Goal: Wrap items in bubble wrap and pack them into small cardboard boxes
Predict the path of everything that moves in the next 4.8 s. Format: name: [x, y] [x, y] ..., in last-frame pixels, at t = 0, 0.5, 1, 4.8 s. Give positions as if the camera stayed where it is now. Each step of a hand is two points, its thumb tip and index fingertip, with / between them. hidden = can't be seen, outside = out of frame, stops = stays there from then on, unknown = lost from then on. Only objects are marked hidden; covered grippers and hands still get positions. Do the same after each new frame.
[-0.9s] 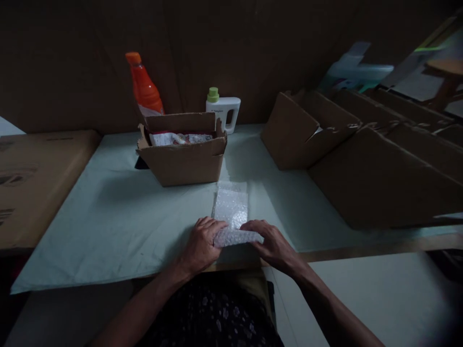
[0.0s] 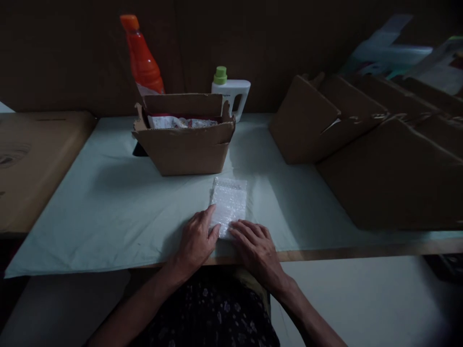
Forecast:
small bubble wrap sheet: [229, 207] [220, 212] [220, 207] hidden
left hand: [214, 224]/[216, 205] [211, 235]/[221, 223] [212, 222]/[215, 210] [222, 220]/[220, 219]
right hand: [236, 239]/[228, 231] [240, 237]/[232, 230] [231, 228]/[224, 222] unknown

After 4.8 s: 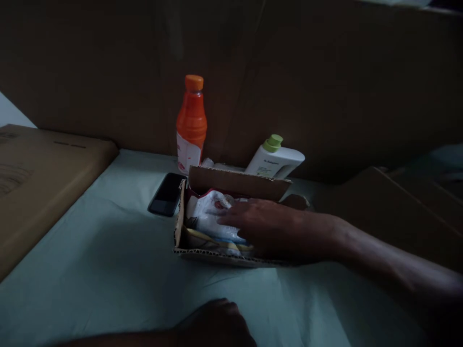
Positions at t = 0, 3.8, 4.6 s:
left hand: outside [201, 298]/[206, 278] [196, 296]/[201, 278]

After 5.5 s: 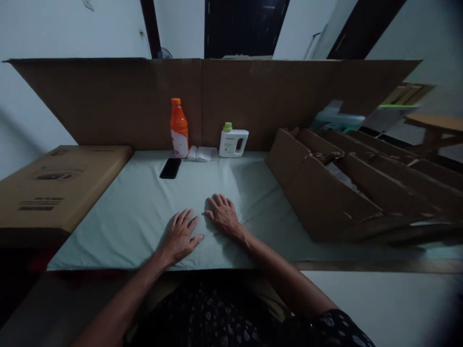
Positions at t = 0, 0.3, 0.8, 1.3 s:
left hand: [200, 234]/[199, 218] [199, 244]/[198, 225] stops
right hand: [206, 212]/[208, 200] [216, 237]/[218, 219] [224, 252]/[223, 233] [225, 252]/[224, 233]

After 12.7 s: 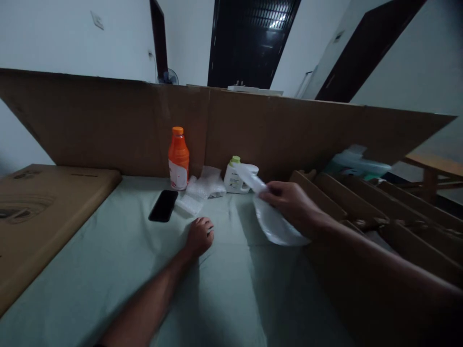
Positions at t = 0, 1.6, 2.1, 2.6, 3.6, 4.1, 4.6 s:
long bubble wrap sheet: [269, 207] [198, 200] stops
small rolled bubble wrap piece: hidden hidden hidden [204, 163] [204, 185] stops
left hand: [208, 232]/[213, 228] [212, 230]/[214, 232] [208, 228]/[211, 231] [208, 229]/[211, 231] [248, 245]/[242, 245] [257, 243]/[252, 243] [257, 242]/[255, 242]

